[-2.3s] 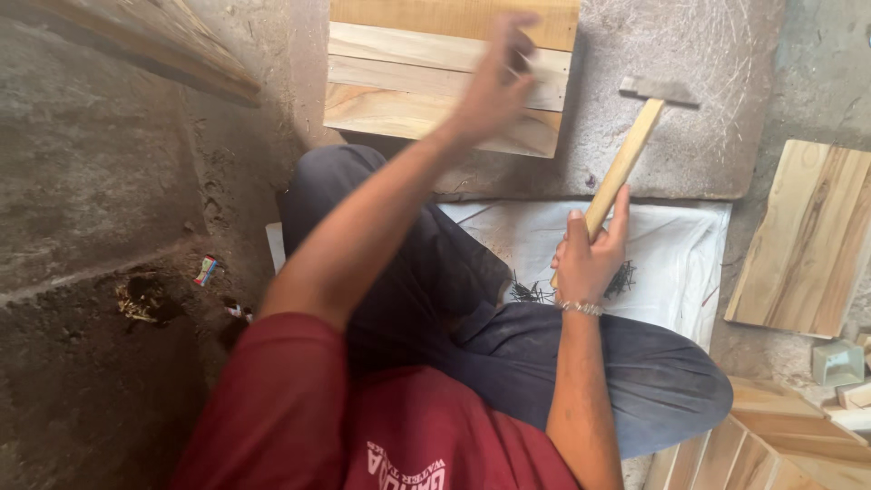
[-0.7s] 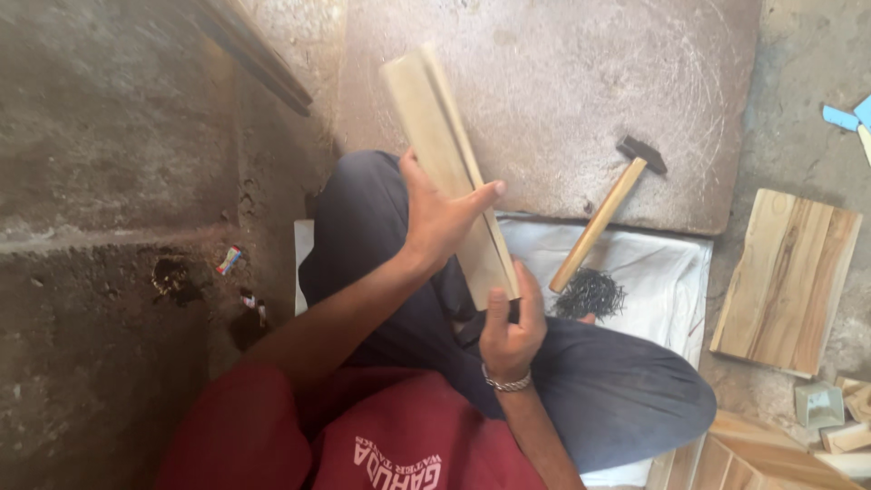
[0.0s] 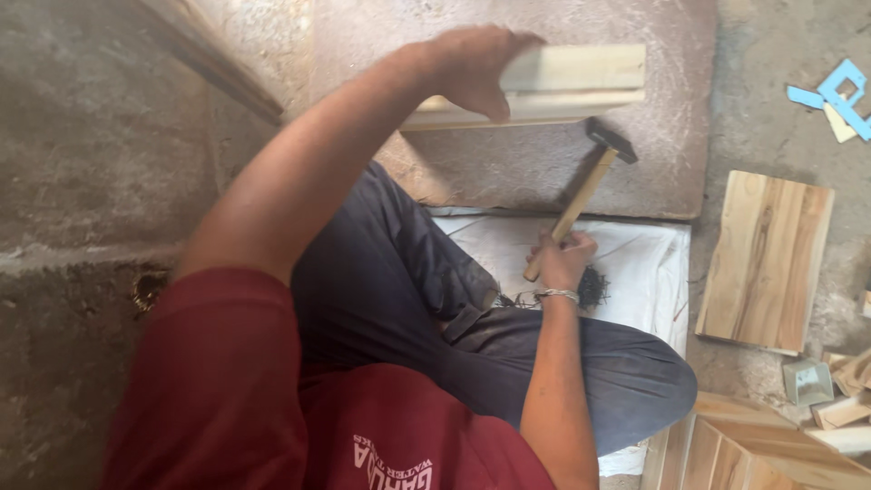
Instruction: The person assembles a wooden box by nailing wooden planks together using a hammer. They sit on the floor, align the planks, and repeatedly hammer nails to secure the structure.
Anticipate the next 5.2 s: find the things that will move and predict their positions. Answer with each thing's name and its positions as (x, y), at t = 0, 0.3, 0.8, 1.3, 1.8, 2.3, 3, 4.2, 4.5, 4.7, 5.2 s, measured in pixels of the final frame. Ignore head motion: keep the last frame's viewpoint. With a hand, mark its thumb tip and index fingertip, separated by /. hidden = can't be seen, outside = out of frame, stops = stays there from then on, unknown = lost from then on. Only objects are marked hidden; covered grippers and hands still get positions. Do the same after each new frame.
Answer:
wooden plank box: (528, 84) (523, 73) (498, 70) (488, 68) (494, 68) (511, 73) (500, 63) (509, 73) (504, 70) (504, 68) (503, 61)
hammer with wooden handle: (582, 195) (596, 191) (449, 130) (420, 136) (453, 130) (531, 204) (583, 217) (565, 143) (602, 130) (560, 134) (567, 141)
left hand: (489, 110)/(532, 37) (434, 92)/(431, 27) (420, 94)/(398, 36) (425, 97)/(402, 41) (421, 101)/(403, 43) (419, 102)/(402, 27) (513, 89)/(514, 5) (504, 102)/(512, 21) (494, 87)/(510, 18) stops
right hand: (541, 231)/(569, 233) (569, 227)/(576, 216) (461, 222)/(480, 172) (450, 221)/(450, 175) (451, 214)/(457, 181) (510, 277)/(543, 241) (546, 276)/(583, 247) (540, 221)/(572, 184) (554, 213)/(596, 179) (539, 210)/(570, 167) (541, 218)/(574, 177)

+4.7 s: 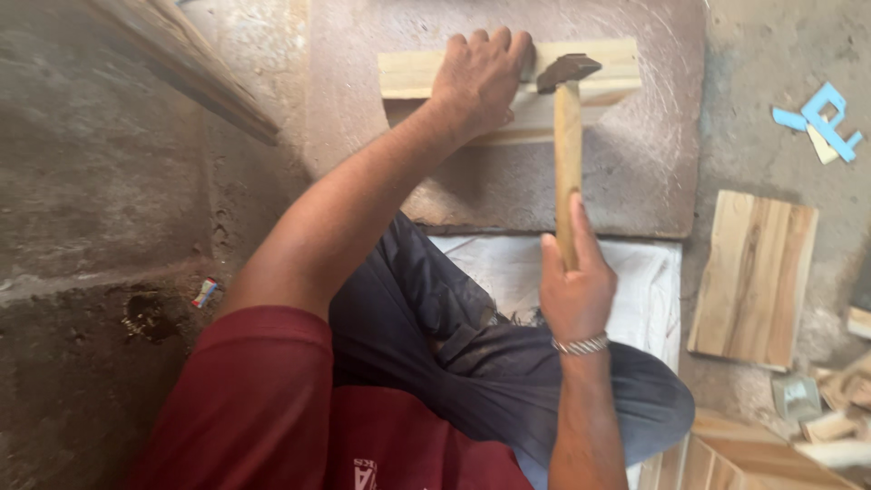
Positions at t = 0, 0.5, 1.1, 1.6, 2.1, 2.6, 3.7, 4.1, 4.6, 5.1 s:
wooden plank box: (508, 90) (507, 84) (486, 65) (469, 96) (452, 135) (445, 128) stops
hammer with wooden handle: (568, 161) (574, 166) (585, 209) (597, 204) (597, 204) (592, 216) (612, 199) stops
left hand: (498, 112)/(509, 46) (502, 115)/(510, 43) (491, 65)/outside unknown
right hand: (547, 234)/(578, 192) (550, 242)/(582, 200) (555, 214)/(610, 191) (530, 165)/(561, 132) (509, 224)/(537, 194) (556, 237)/(588, 228) (563, 145)/(560, 144) (535, 107)/(537, 112) (561, 157)/(576, 151) (588, 216)/(591, 215)

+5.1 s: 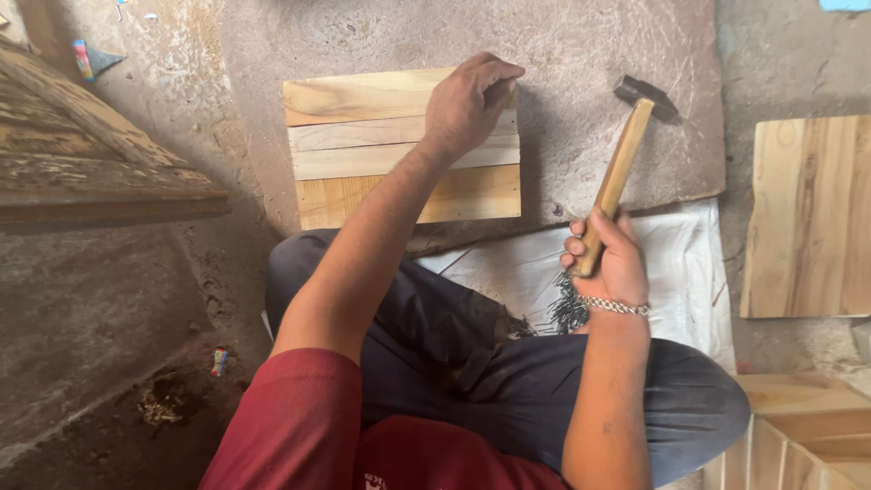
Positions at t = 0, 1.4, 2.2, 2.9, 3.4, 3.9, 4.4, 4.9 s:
wooden plank box: (403, 147) (403, 147) (403, 146) (395, 126) (433, 156) stops
hammer with wooden handle: (619, 170) (667, 115) (545, 158) (626, 198) (631, 200) (641, 206) (643, 208) (641, 194)
left hand: (509, 86)/(518, 77) (502, 94)/(482, 24) (493, 87)/(488, 43) (324, 74)/(283, 50) (359, 103)/(299, 68) (537, 305)/(537, 295) (518, 311)/(527, 295) (375, 143)/(376, 121)
right hand: (591, 215)/(596, 206) (604, 245)/(637, 218) (540, 241)/(571, 210) (576, 244)/(619, 218) (582, 242)/(620, 219) (590, 242)/(626, 220) (589, 241)/(632, 218) (602, 213)/(647, 196)

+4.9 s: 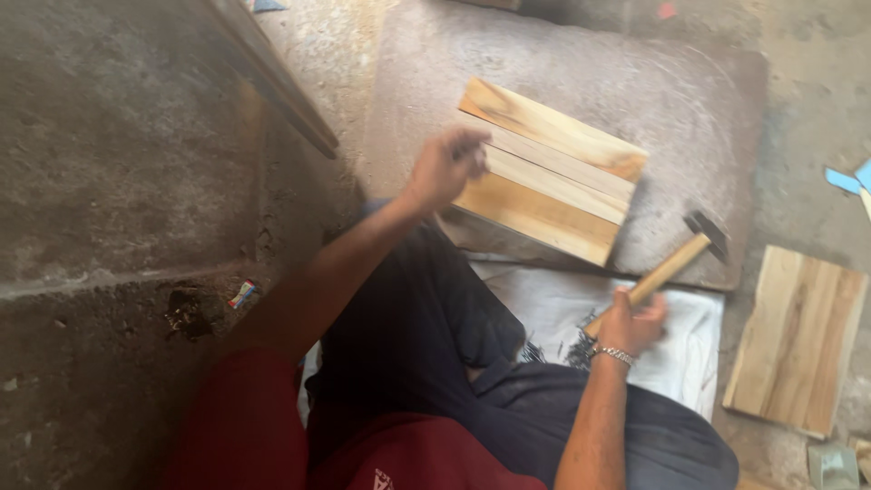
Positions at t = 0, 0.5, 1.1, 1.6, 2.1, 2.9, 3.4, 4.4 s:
wooden plank box: (547, 171) (523, 135) (523, 131) (529, 133) (526, 141) (544, 168) stops
hammer with wooden handle: (659, 276) (664, 228) (664, 228) (664, 228) (664, 228) (664, 228) (664, 228) (646, 191)
left hand: (482, 159)/(489, 143) (465, 83)/(466, 78) (463, 86)/(467, 78) (463, 82)/(469, 75) (457, 87)/(459, 83) (620, 139)/(632, 134) (613, 137)/(624, 136) (610, 149)/(635, 93)
right hand: (623, 282)/(660, 282) (468, 138)/(491, 59) (468, 140)/(482, 76) (471, 141)/(490, 70) (468, 144)/(485, 76) (637, 164)/(634, 156) (656, 241)/(697, 238) (623, 242)/(659, 211)

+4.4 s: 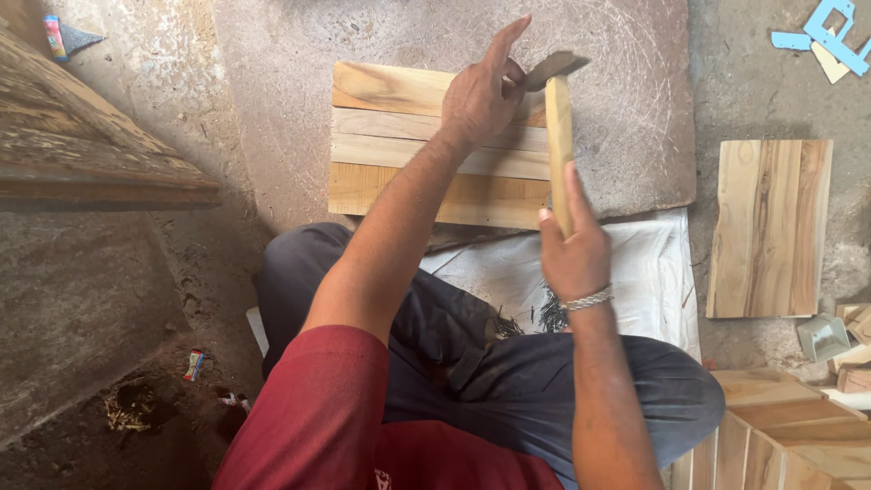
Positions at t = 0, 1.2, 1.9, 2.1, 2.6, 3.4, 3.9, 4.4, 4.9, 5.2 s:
wooden plank box: (442, 146) (442, 146) (442, 146) (442, 146) (442, 146) (422, 126) (404, 133) stops
hammer with wooden handle: (559, 147) (647, 115) (621, 230) (615, 225) (611, 201) (571, 156) (571, 156) (584, 171) (375, 106) (363, 85)
left hand: (516, 89)/(524, 17) (502, 81)/(500, 28) (547, 289)/(546, 278) (542, 325)/(546, 304) (531, 315)/(545, 299) (354, 59)/(345, 36) (384, 44)/(384, 39) (381, 48)/(386, 41) (387, 66)/(373, 16) (385, 63)/outside
right hand: (550, 210)/(580, 163) (575, 198)/(612, 163) (594, 242)/(628, 213) (590, 237)/(624, 209) (589, 221)/(622, 192) (387, 71)/(388, 62) (575, 163)/(610, 140) (593, 195)/(585, 196) (450, 188)/(466, 137) (439, 158)/(448, 102)

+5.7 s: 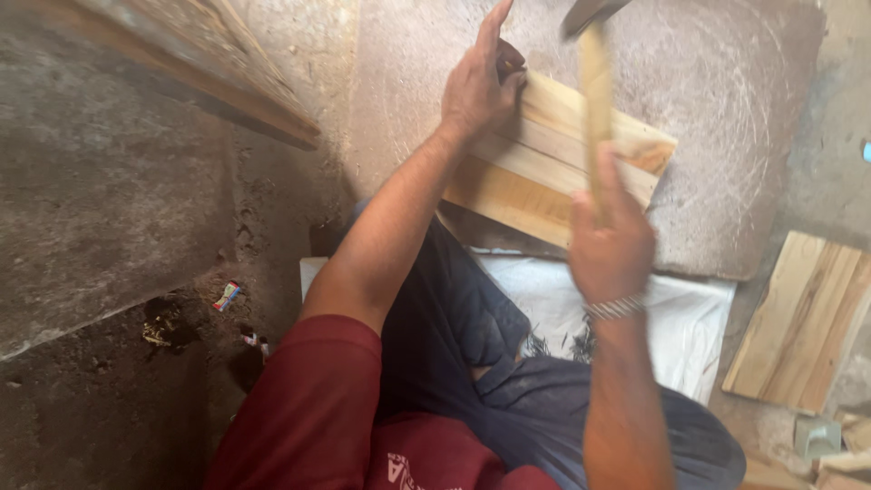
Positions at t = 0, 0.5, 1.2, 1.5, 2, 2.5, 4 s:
hammer with wooden handle: (596, 109) (586, 135) (760, 166) (520, 142) (618, 245) (647, 352) (721, 342)
left hand: (517, 79)/(506, 4) (496, 82)/(478, 34) (488, 64)/(478, 33) (491, 64)/(483, 33) (499, 69)/(486, 34) unknown
right hand: (587, 198)/(617, 153) (561, 192)/(600, 151) (657, 191)/(707, 145) (541, 195)/(564, 149) (582, 265)/(622, 228) (647, 298)/(670, 281) (667, 306)/(687, 290)

